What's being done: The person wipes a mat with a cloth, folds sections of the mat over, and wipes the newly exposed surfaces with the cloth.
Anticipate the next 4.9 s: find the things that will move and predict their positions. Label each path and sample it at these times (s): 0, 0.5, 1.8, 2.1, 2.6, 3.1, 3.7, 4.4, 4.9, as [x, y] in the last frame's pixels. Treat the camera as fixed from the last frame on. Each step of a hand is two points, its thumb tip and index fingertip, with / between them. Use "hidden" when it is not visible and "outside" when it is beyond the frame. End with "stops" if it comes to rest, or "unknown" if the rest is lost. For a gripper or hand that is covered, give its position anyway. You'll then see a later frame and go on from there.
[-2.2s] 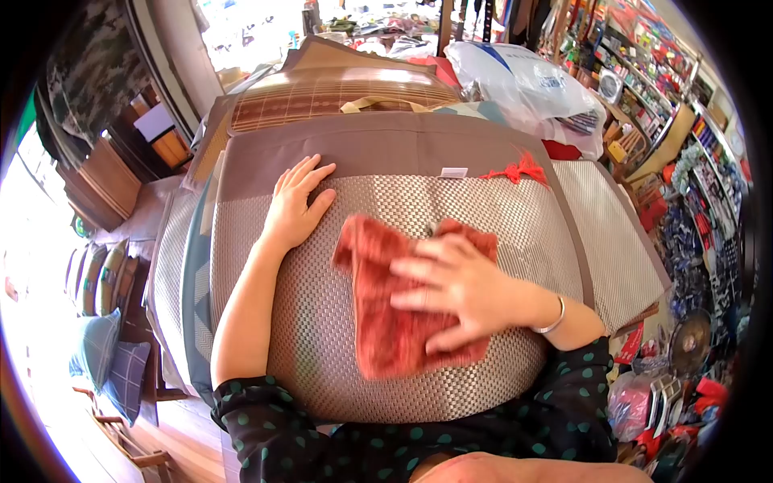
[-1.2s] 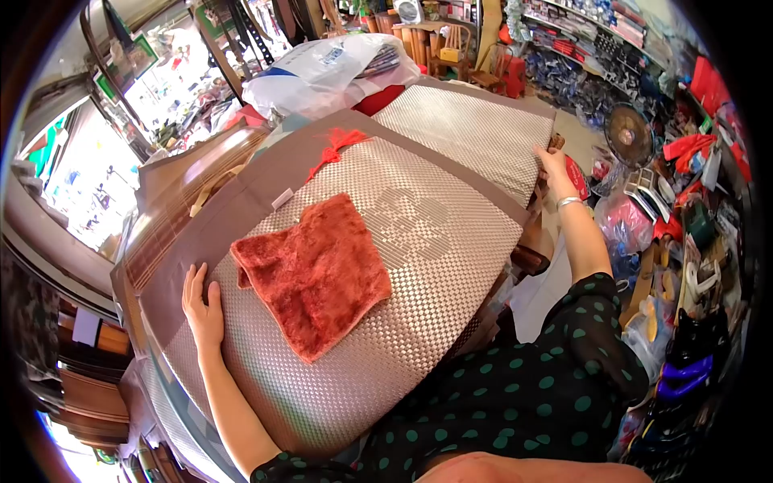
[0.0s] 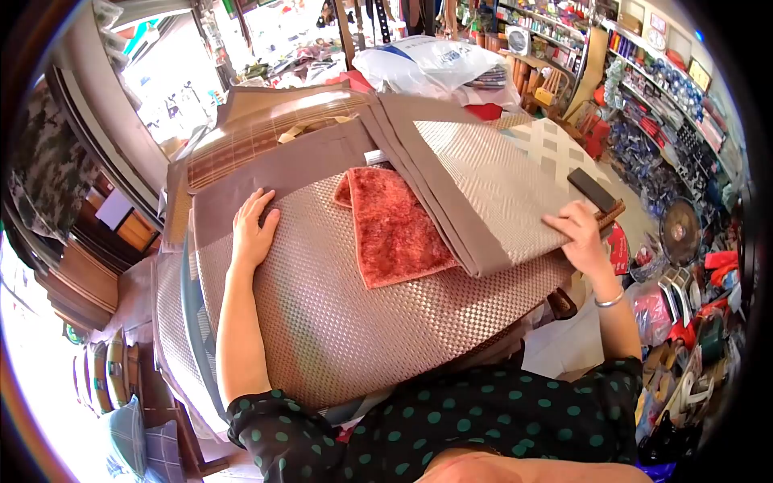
woven mat with brown border: [386, 260] [371, 258] [372, 248] [366, 249] [360, 247] [372, 234] [371, 243] [338, 267] [321, 266]
left hand: [274, 212]/[269, 193] [285, 213]/[279, 190] [271, 293]/[260, 259] [348, 414]/[339, 366] [382, 360]/[376, 320] [321, 325]/[332, 313] [268, 390]/[266, 372] [151, 403]/[138, 377] [218, 376]/[186, 328]
right hand: [560, 235]/[547, 220] [592, 242]/[584, 232] [551, 252]/[538, 240] [568, 228]/[547, 217] [538, 155]/[512, 144] [550, 168]/[529, 163] [536, 230]/[519, 223] [523, 253]/[495, 233] [603, 288]/[550, 281]

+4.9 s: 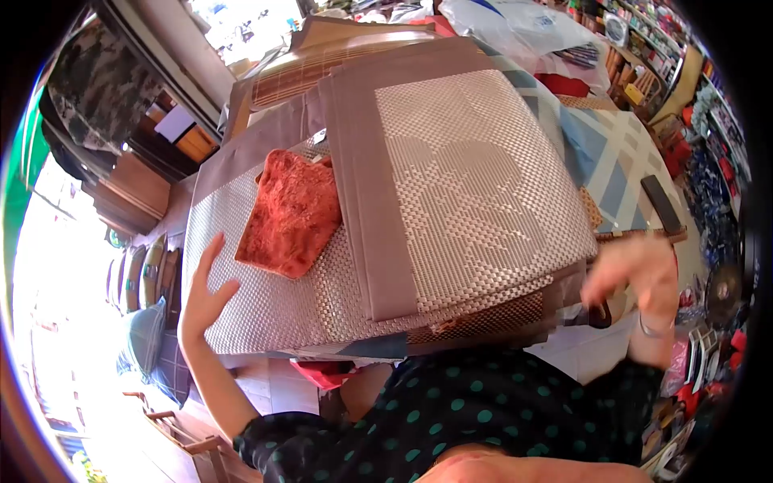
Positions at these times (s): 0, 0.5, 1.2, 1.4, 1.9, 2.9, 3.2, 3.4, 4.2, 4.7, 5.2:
red plush cloth: [291, 213] [259, 159] [450, 116] [469, 92] [431, 124] [475, 102] [433, 169] [405, 196] [402, 176] [459, 71] [413, 81]
left hand: [238, 285]/[219, 234] [226, 176]/[227, 146] [358, 148]/[355, 120] [356, 147]/[355, 121] [345, 146]/[344, 122] [345, 146]/[336, 122] [344, 146]/[335, 124] [343, 147]/[335, 125] [344, 162]/[339, 149] [340, 148]/[334, 130] [337, 148]/[333, 131]
right hand: [649, 306]/[598, 275] [506, 215]/[471, 143] [407, 128]/[396, 93] [420, 84]/[431, 54] [389, 141]/[369, 105] [433, 93]/[437, 64] [389, 208]/[356, 172] [368, 254]/[315, 222] [350, 188]/[323, 154] [419, 56]/[436, 37] [369, 85]/[374, 64]

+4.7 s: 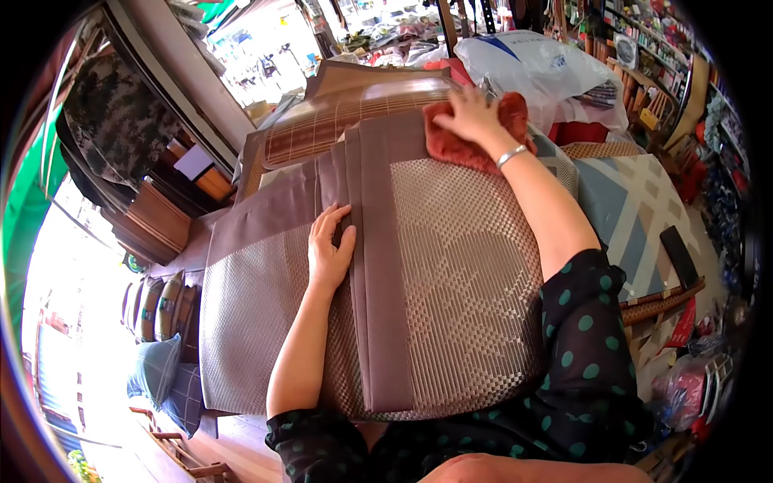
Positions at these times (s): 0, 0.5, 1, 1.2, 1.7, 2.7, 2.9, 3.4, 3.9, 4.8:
red plush cloth: [475, 133] [425, 150] [421, 251] [420, 252] [487, 299] [472, 235] [504, 162] [425, 252] [431, 254] [419, 298]
right hand: [433, 117]/[451, 94] [379, 156]/[385, 129] [381, 330]/[337, 286] [380, 280]/[348, 233] [454, 361]/[410, 316] [430, 253]/[411, 210] [463, 156]/[472, 122] [390, 286]/[356, 242] [392, 302]/[350, 265] [392, 365]/[344, 339]

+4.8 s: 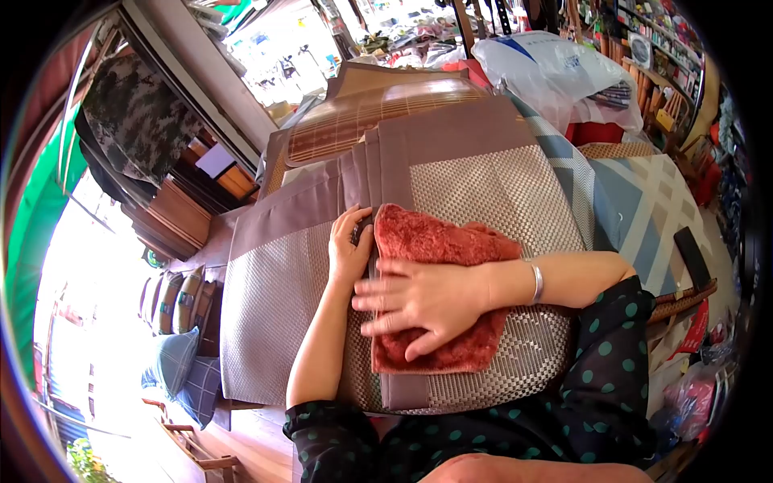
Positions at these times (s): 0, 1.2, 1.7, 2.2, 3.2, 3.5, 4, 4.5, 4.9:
red plush cloth: [437, 290] [446, 181] [422, 280] [512, 176] [540, 313] [471, 215] [499, 229] [500, 147] [457, 283]
right hand: [409, 355]/[364, 328] [430, 198]/[417, 167] [416, 311]/[380, 288] [491, 182]/[499, 152] [526, 349]/[505, 298] [459, 238]/[438, 198] [489, 260]/[467, 211] [475, 156]/[479, 127] [449, 325]/[411, 281]

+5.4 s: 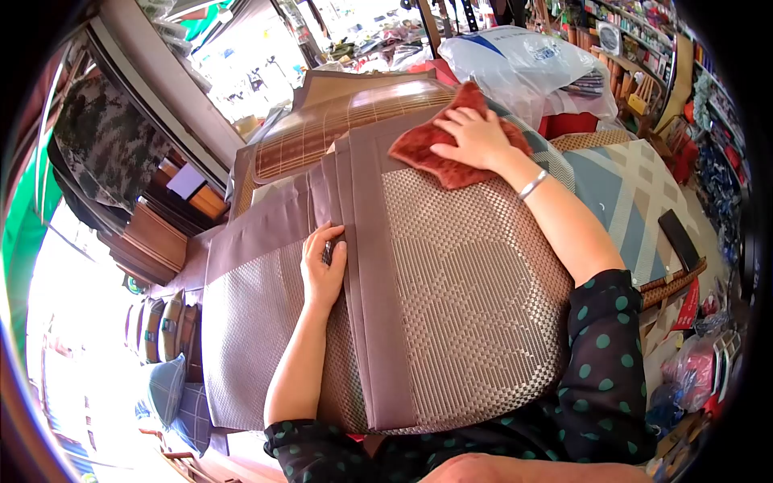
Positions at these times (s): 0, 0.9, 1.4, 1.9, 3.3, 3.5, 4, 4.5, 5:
red plush cloth: [461, 140] [470, 156] [431, 184] [422, 286] [470, 160] [427, 272] [481, 144] [423, 261] [442, 210]
right hand: [435, 152]/[440, 122] [444, 169]/[450, 135] [416, 201]/[406, 167] [414, 331]/[374, 288] [448, 180]/[450, 143] [421, 317]/[382, 275] [460, 157]/[465, 126] [421, 296]/[386, 254] [432, 242]/[414, 197]

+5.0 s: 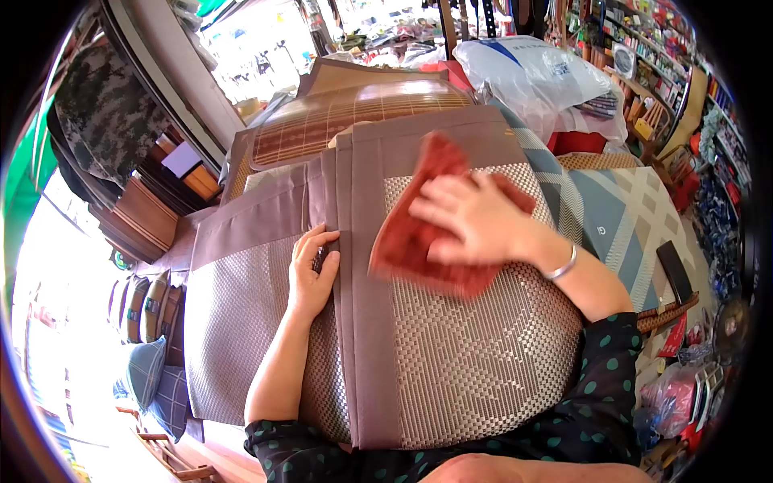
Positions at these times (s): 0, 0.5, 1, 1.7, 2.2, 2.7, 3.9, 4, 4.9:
red plush cloth: [447, 221] [482, 159] [425, 317] [438, 279] [495, 158] [434, 324] [494, 167] [477, 196] [457, 233]
right hand: [433, 253]/[419, 203] [463, 172]/[466, 139] [429, 362]/[385, 321] [433, 328]/[397, 279] [478, 169]/[482, 137] [450, 369]/[402, 337] [479, 185]/[481, 149] [467, 225]/[457, 181] [455, 270]/[433, 221]

